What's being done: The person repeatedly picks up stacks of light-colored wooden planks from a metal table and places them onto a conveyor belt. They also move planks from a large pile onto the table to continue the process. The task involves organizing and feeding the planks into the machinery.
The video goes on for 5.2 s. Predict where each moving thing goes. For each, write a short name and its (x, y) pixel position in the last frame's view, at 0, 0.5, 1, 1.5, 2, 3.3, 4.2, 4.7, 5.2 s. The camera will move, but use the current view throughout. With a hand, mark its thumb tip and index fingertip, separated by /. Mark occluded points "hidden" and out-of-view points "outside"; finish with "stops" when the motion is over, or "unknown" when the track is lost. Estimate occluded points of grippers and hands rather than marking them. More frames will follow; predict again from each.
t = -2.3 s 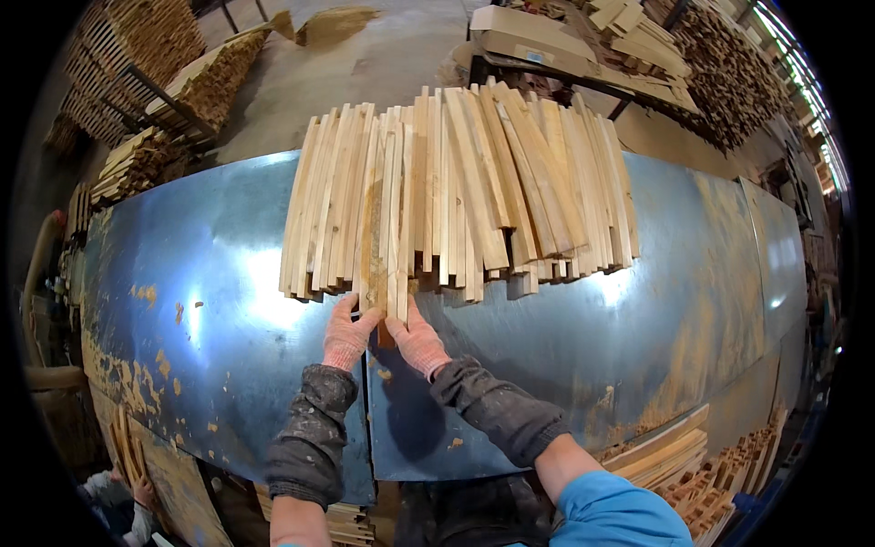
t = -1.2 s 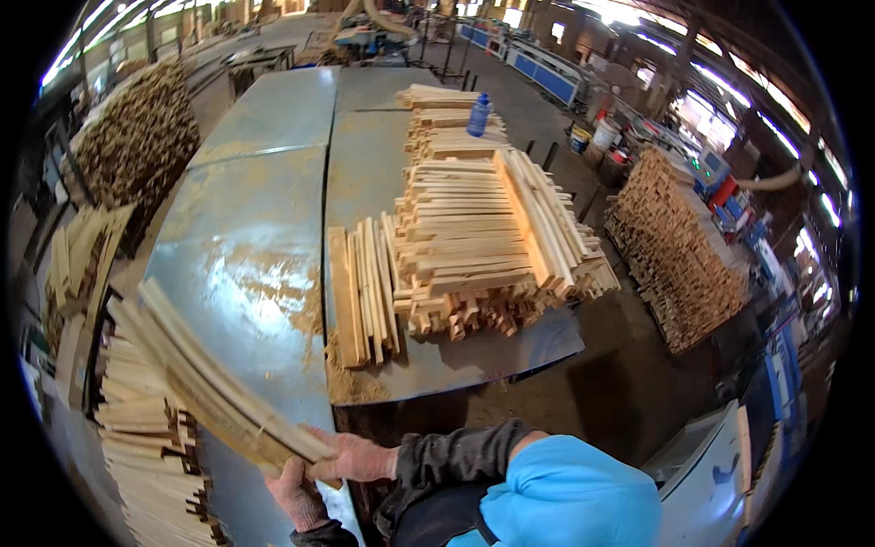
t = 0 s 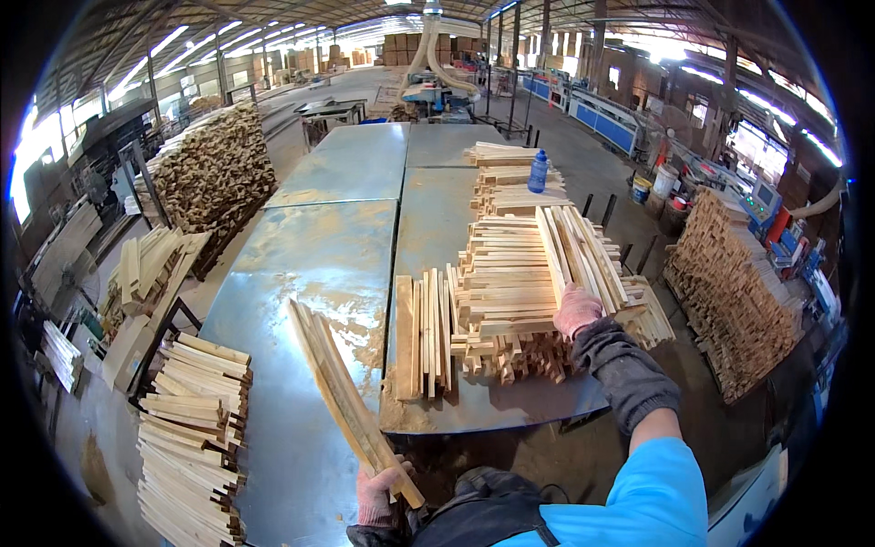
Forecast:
small bundle of wooden planks: (344, 399) (329, 423) (342, 437) outside outside outside stops
pale narrow wooden plank: (555, 260) (562, 256) (550, 277) hidden hidden hidden hidden hidden hidden
wide batch of light wooden planks: (185, 495) (185, 495) (185, 495) (185, 495) (185, 495) (185, 495) (198, 513) (197, 517) (235, 538)
left hand: (393, 470)/(387, 453) (378, 483)/(371, 468) (418, 474)/(401, 463) (467, 538)/outside outside outside outside outside outside
right hand: (564, 310)/(576, 291) (579, 299)/(585, 294) (449, 397)/(434, 385) outside outside outside (243, 515)/(232, 489) (244, 522)/(229, 496) (305, 536)/(290, 524)

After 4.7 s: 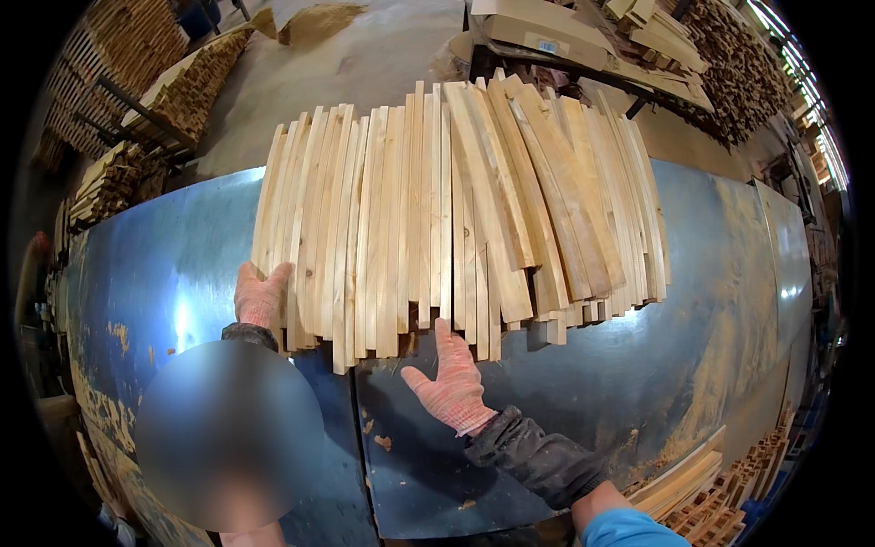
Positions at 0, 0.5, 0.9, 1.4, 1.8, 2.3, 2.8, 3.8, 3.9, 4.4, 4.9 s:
wide batch of light wooden planks: (358, 230) (355, 337) (379, 464) (383, 473) (420, 499) (420, 517) outside hidden hidden hidden hidden
left hand: (287, 270)/(266, 269) (297, 401)/(272, 388) (334, 525)/(313, 512) (331, 499)/(299, 471) (376, 540)/(360, 520) outside outside unknown
right hand: (408, 370)/(445, 321) (432, 485)/(440, 447) outside/(476, 525) (465, 461)/(481, 427) (489, 470)/(495, 449) (473, 460)/(480, 449) outside unknown

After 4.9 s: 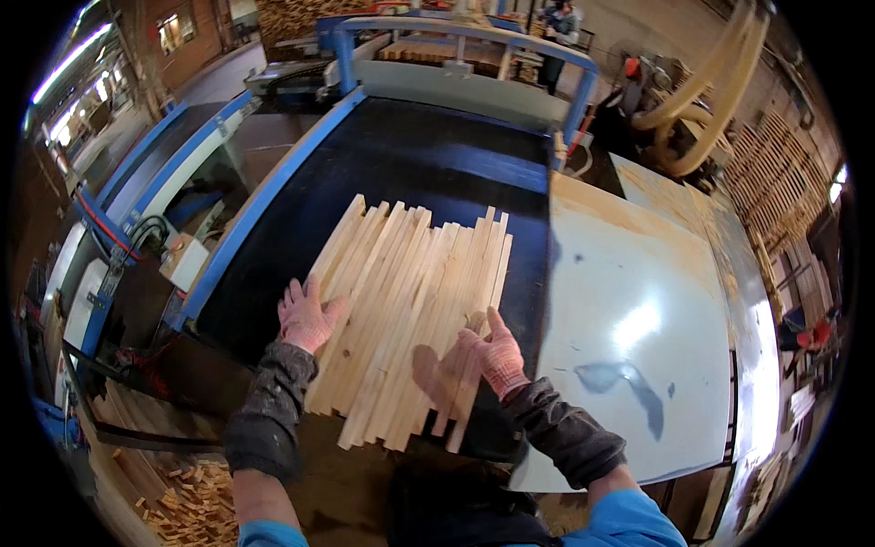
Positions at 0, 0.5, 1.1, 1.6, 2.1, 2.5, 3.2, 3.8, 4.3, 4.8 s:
wide batch of light wooden planks: (410, 321) (297, 283) (294, 266) stops
single light wooden plank: (325, 267) (224, 265) (223, 268) hidden hidden hidden hidden hidden hidden hidden
left hand: (340, 301)/(309, 274) (283, 300)/(256, 283) outside outside unknown
right hand: (460, 337)/(492, 316) (351, 293)/(361, 276) (389, 370)/(397, 338) outside unknown

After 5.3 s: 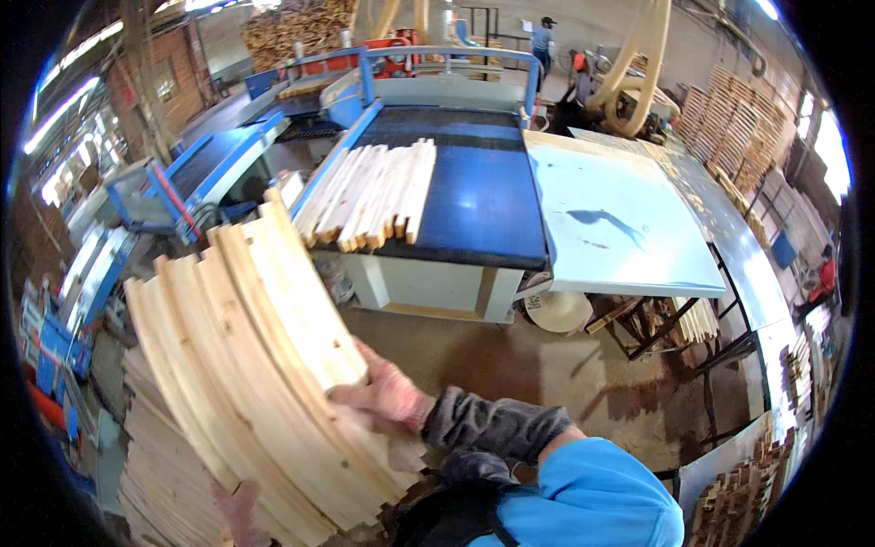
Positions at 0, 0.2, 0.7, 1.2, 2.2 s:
wide batch of light wooden planks: (267, 376) (402, 282) (513, 224) (476, 201) (472, 211)
left hand: (244, 481)/(222, 456) (341, 362)/(315, 329) (475, 236)/(460, 226) (442, 217)/(423, 197) (432, 208)/(415, 198)
right hand: (332, 394)/(346, 340) (454, 294)/(461, 264) (543, 236)/(550, 236) (507, 209)/(507, 208) (524, 203)/(530, 205)

